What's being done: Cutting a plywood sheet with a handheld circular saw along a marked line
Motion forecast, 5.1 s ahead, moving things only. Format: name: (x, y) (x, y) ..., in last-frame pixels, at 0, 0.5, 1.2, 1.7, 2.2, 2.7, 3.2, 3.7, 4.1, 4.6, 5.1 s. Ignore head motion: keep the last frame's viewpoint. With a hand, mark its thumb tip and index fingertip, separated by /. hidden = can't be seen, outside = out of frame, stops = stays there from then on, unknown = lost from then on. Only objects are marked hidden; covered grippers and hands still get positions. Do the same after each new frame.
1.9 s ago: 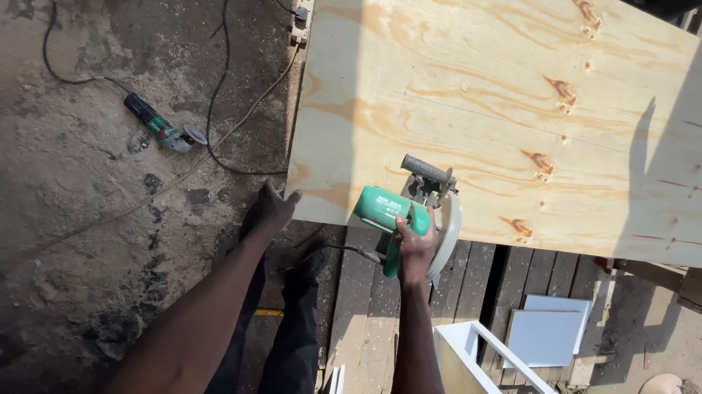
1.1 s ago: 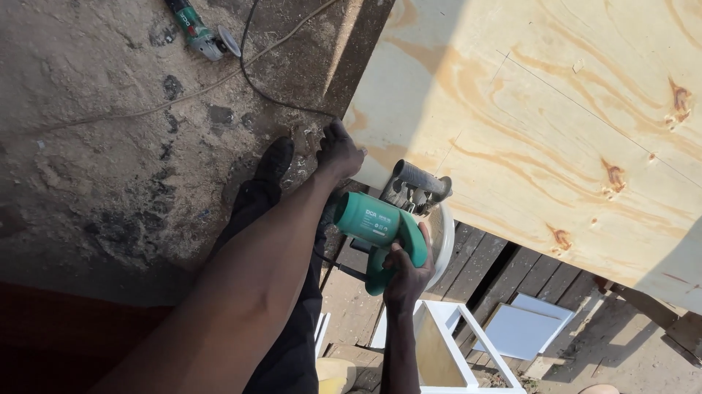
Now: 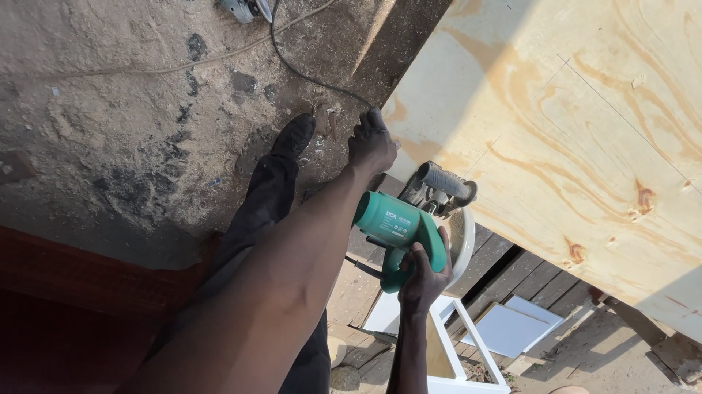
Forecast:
green circular saw: (415, 227) (417, 224) (418, 224) (420, 222) (424, 219) (428, 214) (432, 211) (436, 206) (440, 201) (446, 196) (452, 187)
right hand: (416, 244)/(443, 230) (418, 245)/(446, 229) (420, 245)/(447, 227) (422, 243)/(451, 225) (424, 242)/(453, 221) (427, 237)/(456, 217) (432, 235)/(461, 215) (437, 228)/(465, 209) (440, 224)/(469, 203) (446, 217)/(476, 196) (451, 210)/(481, 189)

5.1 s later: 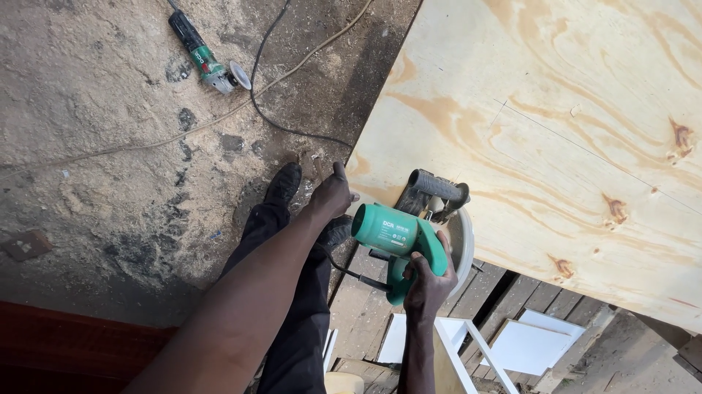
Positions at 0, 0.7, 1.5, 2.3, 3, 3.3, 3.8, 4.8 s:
green circular saw: (414, 234) (424, 221) (434, 204) (449, 181) (462, 157) (467, 149) (476, 136) (507, 92)
right hand: (414, 256)/(441, 232) (425, 242)/(452, 219) (435, 223)/(464, 200) (453, 202)/(481, 179) (469, 176)/(496, 153) (474, 169)/(502, 145) (481, 156)/(511, 132) (516, 109)/(537, 86)

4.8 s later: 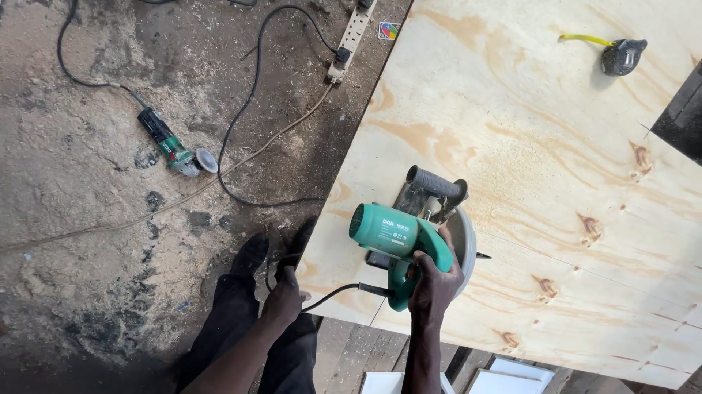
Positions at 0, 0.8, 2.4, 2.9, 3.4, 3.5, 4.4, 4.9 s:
green circular saw: (414, 235) (428, 222) outside outside outside outside outside outside
black saw power cord: (332, 293) (332, 293) outside (471, 385) (646, 351) (669, 347) (623, 358) (623, 358)
left hand: (307, 296)/(291, 269) (300, 303)/(287, 277) outside unknown
right hand: (418, 255)/(439, 226) (434, 247)/(450, 215) outside outside outside outside outside outside

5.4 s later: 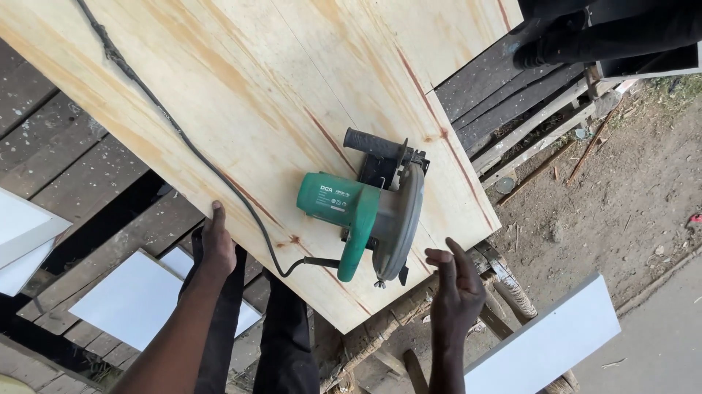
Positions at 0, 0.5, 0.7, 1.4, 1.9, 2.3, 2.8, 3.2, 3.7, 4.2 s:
green circular saw: (367, 205) (367, 205) (367, 205) (367, 205) (318, 135) (372, 228) (409, 278) stops
large plywood sheet: (285, 115) (302, 143) (308, 140) (294, 140) (275, 109) (285, 130) (310, 163) stops
left hand: (216, 204)/(217, 210) (268, 254)/(279, 251) (253, 246)/(269, 246) (220, 201)/(232, 205) (213, 203)/(209, 204) (212, 202)/(206, 206) (213, 205)/(203, 205) (219, 201)/(211, 202) (222, 204)/(211, 212) (219, 200)/(213, 215)
right hand: (442, 252)/(445, 237) (476, 190)/(486, 209) (471, 183)/(476, 202) (453, 147)/(463, 143) (266, 135)/(330, 116) (354, 243)/(374, 210) (409, 301)/(418, 270) unknown

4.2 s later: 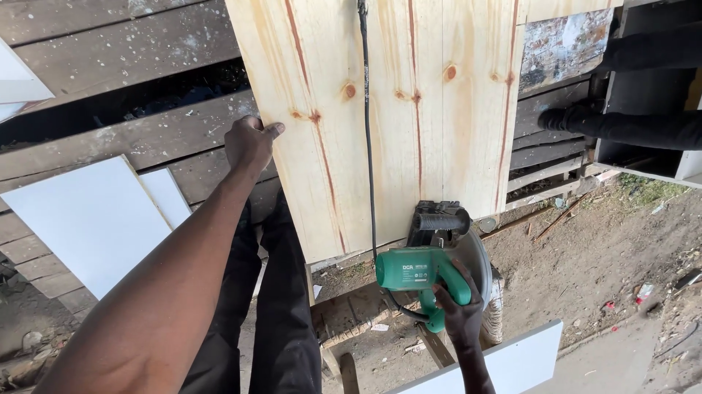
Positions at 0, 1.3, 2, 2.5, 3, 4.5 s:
green circular saw: (432, 267) (406, 266) (406, 261) stops
left hand: (281, 126)/(268, 139) (265, 191)/(266, 196) (293, 156)/(252, 146) (297, 153)/(256, 146) stops
right hand: (435, 287)/(451, 261) (403, 286)/(417, 257) (395, 288)/(411, 261) (397, 288)/(413, 259) (392, 291)/(407, 263) (396, 287)/(407, 259)

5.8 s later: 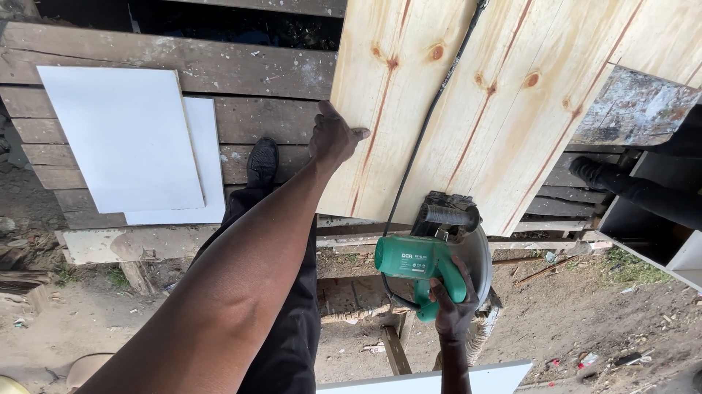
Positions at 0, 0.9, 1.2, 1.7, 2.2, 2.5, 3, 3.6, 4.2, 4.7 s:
green circular saw: (433, 256) (437, 244) (439, 239) (443, 236) (444, 233) (448, 229) (453, 223) (456, 214) (462, 204) (470, 190)
right hand: (435, 280)/(452, 257) (441, 268)/(459, 245) (442, 264)/(460, 241) (446, 260)/(464, 236) (448, 256)/(466, 231) (450, 252)/(469, 227) (455, 245)/(474, 219) (456, 234)/(480, 210) (462, 224)/(486, 199) (470, 211)/(494, 184)

